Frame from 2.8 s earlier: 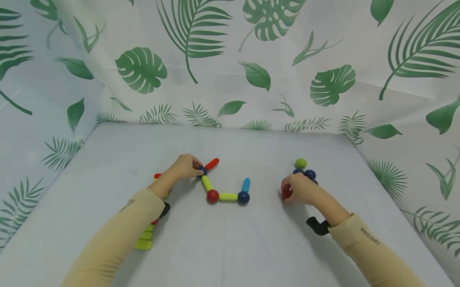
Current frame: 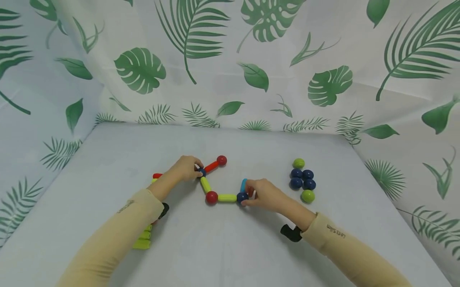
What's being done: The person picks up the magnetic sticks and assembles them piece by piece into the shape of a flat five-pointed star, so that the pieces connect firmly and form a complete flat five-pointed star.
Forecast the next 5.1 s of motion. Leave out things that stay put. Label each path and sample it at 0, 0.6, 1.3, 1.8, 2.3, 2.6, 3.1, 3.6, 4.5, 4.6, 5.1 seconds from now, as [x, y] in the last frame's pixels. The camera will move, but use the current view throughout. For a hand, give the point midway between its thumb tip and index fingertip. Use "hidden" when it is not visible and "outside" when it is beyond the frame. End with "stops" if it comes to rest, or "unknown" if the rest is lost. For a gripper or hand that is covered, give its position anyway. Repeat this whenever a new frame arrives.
magnetic stick and ball frame: [221, 186] [221, 188] [225, 195] [224, 193] [224, 193] [225, 193] [224, 193] [225, 193] [225, 190] stops
red magnetic ball: [221, 160] [219, 164] [205, 175] stops
red magnetic stick: [157, 175] [157, 175] [157, 175] [157, 175] [157, 175] [164, 176] [167, 172] [204, 161] [215, 170] stops
left hand: [211, 172] [210, 177] [213, 201] [215, 203] [169, 169] [165, 174] [169, 171] [204, 164] [220, 171] [219, 172] [214, 175]
right hand: [252, 199] [252, 197] [256, 181] [254, 176] [254, 176] [255, 177] [255, 177] [255, 177] [255, 177] [255, 177] [260, 173]

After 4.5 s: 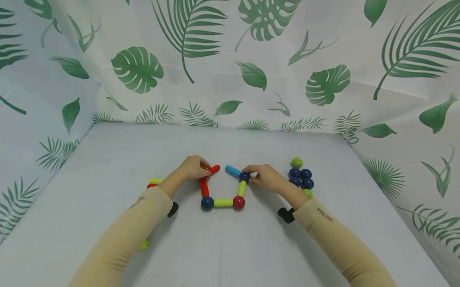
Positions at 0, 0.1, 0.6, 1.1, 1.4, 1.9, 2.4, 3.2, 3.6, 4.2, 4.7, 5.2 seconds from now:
dark blue magnetic ball: [295, 182] [295, 182] [295, 182] [294, 182] [294, 182] [286, 180] [243, 160] [223, 162] stops
left hand: [218, 171] [217, 171] [212, 175] stops
right hand: [253, 176] [253, 177] [258, 172] [296, 176] [299, 181] [291, 180] [249, 161] [231, 161] [245, 171] [251, 176] stops

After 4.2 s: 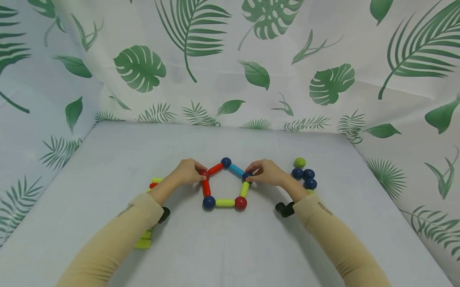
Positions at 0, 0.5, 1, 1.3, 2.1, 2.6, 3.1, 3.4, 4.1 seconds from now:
red magnetic ball: [204, 174] [204, 174] [202, 176] [201, 183] [203, 187] stops
red magnetic stick: [215, 169] [215, 169] [213, 170] [209, 173] [209, 176] stops
dark blue magnetic ball: [226, 163] [226, 162] [223, 162] [216, 163] stops
yellow-green magnetic stick: [157, 180] [157, 180] [157, 180] [157, 180] [157, 180] [157, 180] [163, 182] [165, 179] [190, 167]
left hand: [214, 174] [214, 174] [213, 177] [212, 183] [213, 187] [177, 173] [167, 179] [169, 177] [194, 166]
right hand: [254, 176] [253, 175] [254, 173] [255, 194] [257, 191] [258, 191] stops

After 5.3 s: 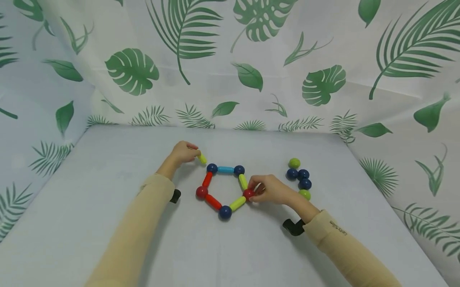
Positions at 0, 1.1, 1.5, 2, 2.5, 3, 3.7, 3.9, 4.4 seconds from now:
red magnetic ball: [202, 192] [202, 192] [202, 191] [202, 196] [212, 203] [224, 212] [226, 212] [226, 211] [231, 209]
red magnetic stick: [207, 180] [207, 180] [208, 180] [207, 184] [209, 189] [213, 201] [214, 203] stops
dark blue magnetic ball: [212, 169] [215, 167] [214, 170] [211, 173] [208, 175] [204, 190] [201, 194] stops
yellow-green magnetic stick: [202, 159] [216, 153] [219, 157] [218, 162] [209, 164] [203, 172] [193, 183] stops
left hand: [206, 151] [224, 158] [224, 167] [222, 168] [214, 174] [210, 192] [169, 186] [159, 189] [163, 185]
right hand: [257, 195] [257, 195] [258, 195] [258, 194] [259, 183] [251, 173] [259, 195] [258, 197] [260, 192]

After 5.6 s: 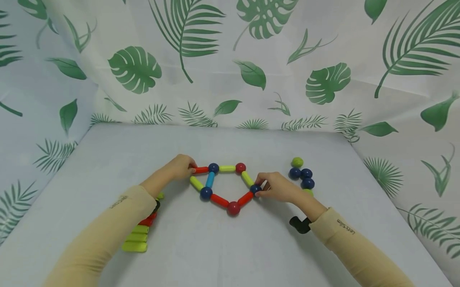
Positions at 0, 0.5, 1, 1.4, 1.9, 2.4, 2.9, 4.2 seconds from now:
red magnetic ball: [233, 208] [233, 208] [233, 208] [215, 207] [199, 198] [196, 195] stops
red magnetic stick: [219, 201] [219, 201] [220, 201] [207, 193] [202, 184] stops
dark blue magnetic ball: [206, 193] [206, 193] [207, 192] [202, 180] [206, 171] stops
yellow-green magnetic stick: [196, 183] [196, 183] [198, 175] [199, 169] [211, 161] stops
red magnetic stick: [201, 170] [201, 170] [200, 170] [209, 161] [223, 159] [228, 160] stops
lime green magnetic ball: [297, 163] [297, 163] [297, 163] [297, 163] [297, 163] [297, 163] [297, 163] [270, 152]
left hand: [203, 170] [206, 169] [216, 193] [210, 182] [212, 171] [216, 168] stops
right hand: [263, 192] [263, 192] [262, 191] [255, 204] [241, 213] [235, 215] [272, 172] [276, 152]

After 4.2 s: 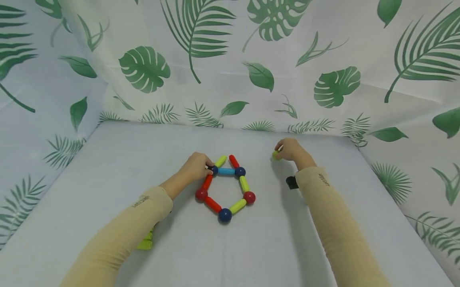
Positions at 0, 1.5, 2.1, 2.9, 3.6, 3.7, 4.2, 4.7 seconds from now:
red magnetic ball: [201, 195] [201, 195] [201, 195] [211, 208] [232, 215] [232, 215] [229, 213] [228, 213]
red magnetic stick: [207, 183] [207, 183] [207, 183] [210, 193] [219, 205] [219, 205] [216, 204] [215, 204]
dark blue magnetic ball: [213, 171] [213, 170] [213, 170] [210, 178] [208, 194] [208, 194] [204, 193] [202, 195]
yellow-green magnetic stick: [221, 161] [221, 161] [221, 161] [211, 167] hidden hidden hidden [194, 184]
red magnetic stick: [234, 161] [234, 161] [234, 161] [223, 163] [205, 172] [204, 172] stops
lime green magnetic ball: [277, 155] [227, 152] [227, 153] [213, 157] [189, 171] stops
left hand: [221, 169] [221, 169] [221, 169] [216, 181] [214, 196] [214, 197] [211, 196] [193, 182]
right hand: [282, 154] [237, 153] [254, 188] [261, 191] [254, 173] [253, 173] [251, 172] [257, 179]

